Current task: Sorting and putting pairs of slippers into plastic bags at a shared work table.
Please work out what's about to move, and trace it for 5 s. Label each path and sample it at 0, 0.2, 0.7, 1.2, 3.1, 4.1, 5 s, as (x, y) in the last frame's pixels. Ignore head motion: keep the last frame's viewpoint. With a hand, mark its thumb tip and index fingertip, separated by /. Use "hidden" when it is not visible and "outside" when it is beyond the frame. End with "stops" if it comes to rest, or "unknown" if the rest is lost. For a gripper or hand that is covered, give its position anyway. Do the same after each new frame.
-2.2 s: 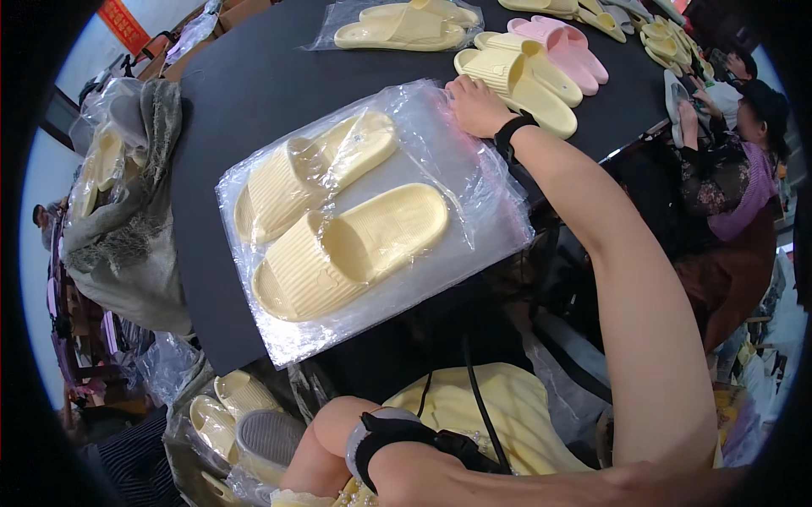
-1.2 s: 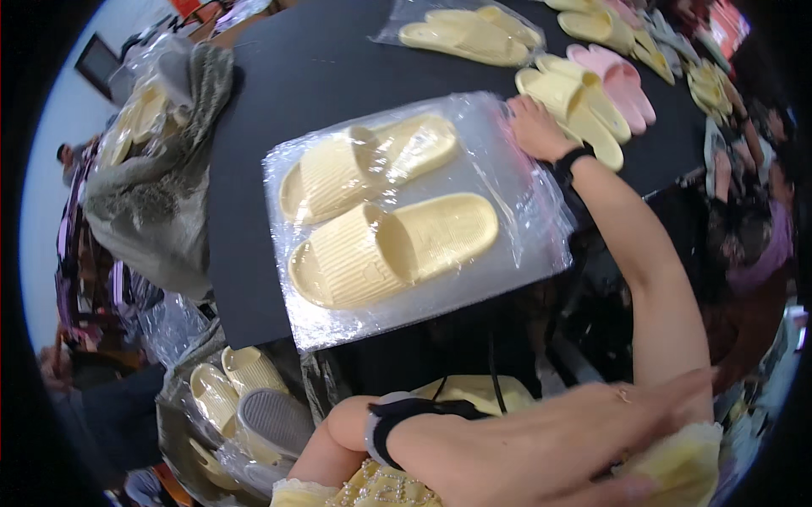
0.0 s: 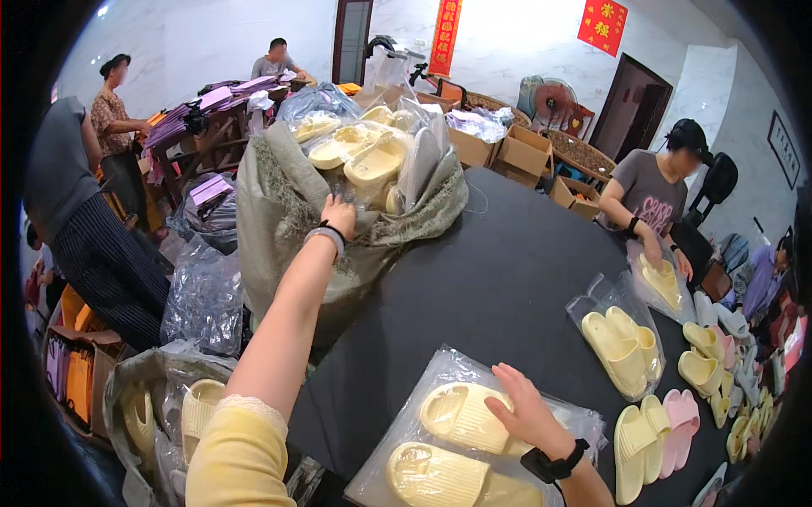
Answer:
green woven sack: (343, 215) (344, 223) (343, 233) (356, 246) (355, 213) (337, 200) (337, 200)
bagged pair of yellow slippers: (359, 152) (359, 152) (347, 271) (477, 293) (531, 280) stops
bagged pair of gray slippers: hidden hidden hidden hidden hidden (422, 146) (612, 337)
left hand: (355, 223)/(351, 210) (369, 256)/(371, 253) (402, 320)/(387, 310) (591, 302)/(600, 291) (357, 258)/(355, 241) (421, 176)/(387, 163) (465, 213)/(460, 187)
right hand: (488, 402)/(498, 372) (486, 402)/(491, 375) (496, 395)/(493, 383) (493, 390)/(489, 380) (515, 376)/(515, 365) (512, 388)/(510, 379) (516, 384)/(510, 379)

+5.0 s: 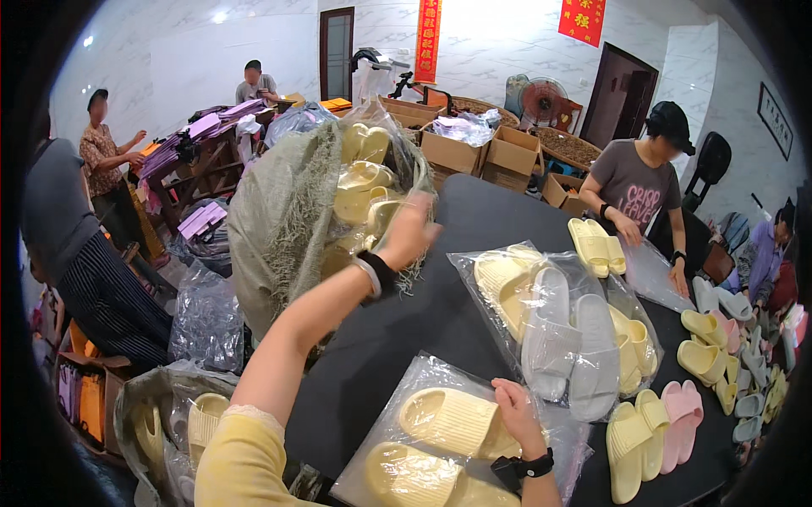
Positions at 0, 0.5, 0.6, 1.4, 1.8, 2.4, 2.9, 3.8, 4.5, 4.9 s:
green woven sack: (317, 222) (332, 233) (322, 234) (290, 248) (311, 237) stops
bagged pair of black slippers: hidden hidden (262, 261) (262, 261) (262, 261) (310, 271) (509, 259) (527, 307) stops
bagged pair of yellow slippers: (365, 193) (365, 193) (365, 193) (365, 193) (365, 193) (365, 193) (365, 193) (364, 214) (440, 147) (594, 273)
left hand: (438, 226)/(432, 201) (272, 207)/(281, 199) (264, 211)/(277, 199) (178, 300)/(184, 294) (288, 254)/(277, 227) (303, 256)/(291, 253) (470, 245)/(480, 254) (347, 217)/(346, 228) (395, 157)/(401, 168) (529, 323)/(526, 333)

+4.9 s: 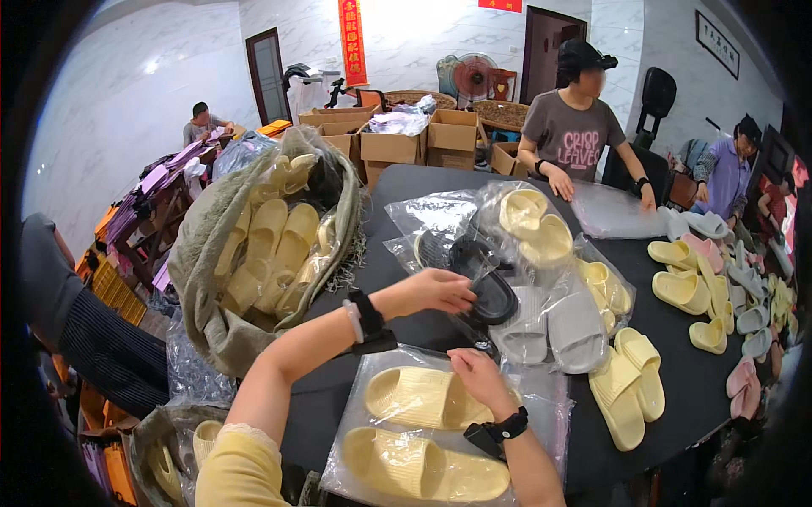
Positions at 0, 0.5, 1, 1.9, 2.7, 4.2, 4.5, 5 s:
bagged pair of yellow slippers: (254, 289) (266, 283) (257, 283) (536, 219) (506, 259) stops
left hand: (468, 284)/(473, 296) (272, 296)/(264, 288) (253, 295)/(246, 291) (516, 174)/(502, 185) (202, 343)/(211, 332) (276, 284)/(252, 277) (280, 263)/(281, 275) (269, 235)/(276, 240)
right hand: (456, 358)/(452, 353) (468, 356)/(464, 352) (464, 358)/(460, 354) (452, 356)/(450, 350) (464, 342)/(460, 337) (458, 357)/(454, 353) (468, 359)/(463, 354) (467, 359)/(463, 354)

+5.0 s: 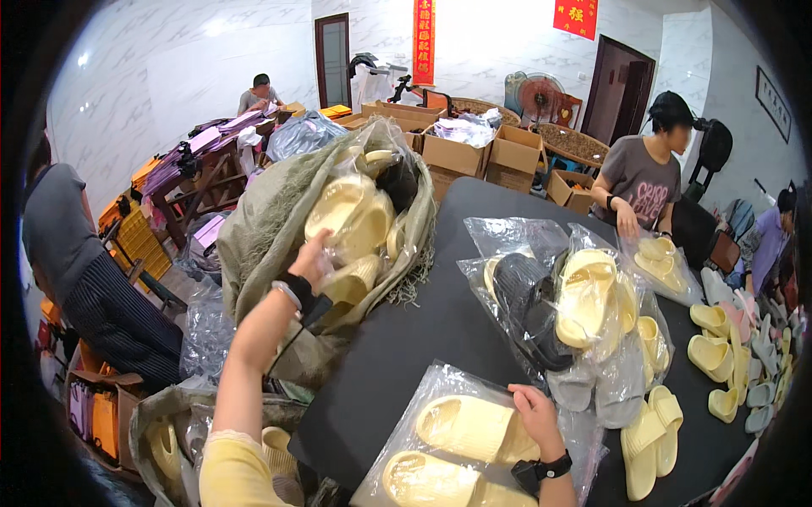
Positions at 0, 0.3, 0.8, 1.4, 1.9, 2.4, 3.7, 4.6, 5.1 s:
green woven sack: (320, 241) (320, 241) (320, 241) (320, 241) (329, 255) (322, 267) (334, 260) stops
bunch of bagged yellow slippers: (349, 228) (370, 192) (623, 216) (631, 324) stops
bagged pair of yellow slippers: hidden hidden hidden hidden hidden hidden (330, 292) (500, 227) (500, 227)
left hand: (328, 230)/(334, 235) (322, 155)/(336, 150) (560, 150)/(561, 138) (547, 217)/(535, 222) (273, 225)/(276, 201) (244, 213)/(255, 207) (304, 290)/(300, 278) (403, 209)/(355, 218) (385, 242)/(375, 250)
right hand: (517, 395)/(513, 388) (517, 389)/(512, 382) (494, 383)/(490, 376) (503, 384)/(498, 378) (518, 390)/(513, 385) (523, 388)/(517, 384) (518, 390)/(512, 385) stops

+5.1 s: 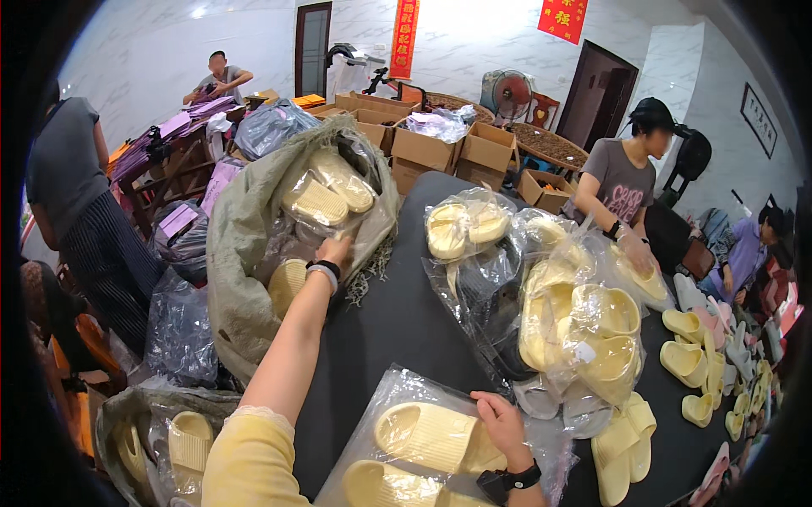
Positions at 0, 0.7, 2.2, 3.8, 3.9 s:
bagged ribbed yellow slippers: (327, 190) (319, 209) (438, 245) stops
left hand: (348, 237)/(338, 245) (307, 156)/(305, 164) (299, 272)/(262, 251) (263, 233)/(262, 227) (272, 240)/(271, 233)

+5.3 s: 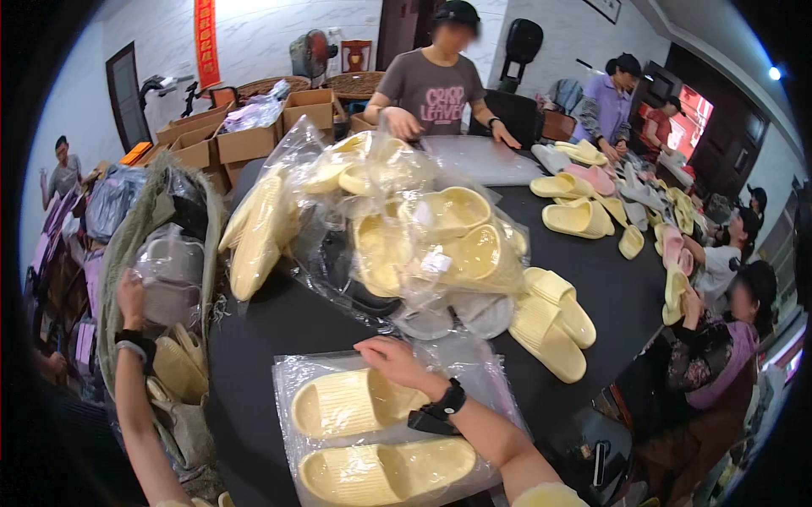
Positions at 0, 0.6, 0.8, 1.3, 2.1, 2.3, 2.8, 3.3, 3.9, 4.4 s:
stack of clear bags with ribbed yellow slippers: (387, 437) (387, 437) (387, 437) (387, 437) (387, 437) (387, 437) (387, 437) (387, 437) (402, 418) (403, 423)
loose pair of yellow slippers: (552, 321) (552, 321) (552, 321) (552, 321) (552, 321) (552, 321) (559, 316) (593, 302) stops
bunch of bagged gray slippers: (169, 273) (248, 90) (348, 119) (349, 180) (299, 198) stops
left hand: (126, 279)/(125, 275) (161, 89)/(163, 95) (270, 105)/(270, 108) (326, 194)/(312, 176) (356, 478)/(320, 453) (358, 477)/(322, 451) (354, 482)/(317, 452) (346, 483)/(312, 456) outside/(294, 502) outside
right hand: (359, 353)/(352, 346) (364, 348)/(359, 342) (364, 349)/(359, 342) (361, 347)/(356, 342) (442, 365)/(432, 354) (478, 403)/(465, 382) (542, 343)/(536, 317) (525, 371)/(529, 355) (530, 440)/(519, 446) (523, 451)/(513, 441)

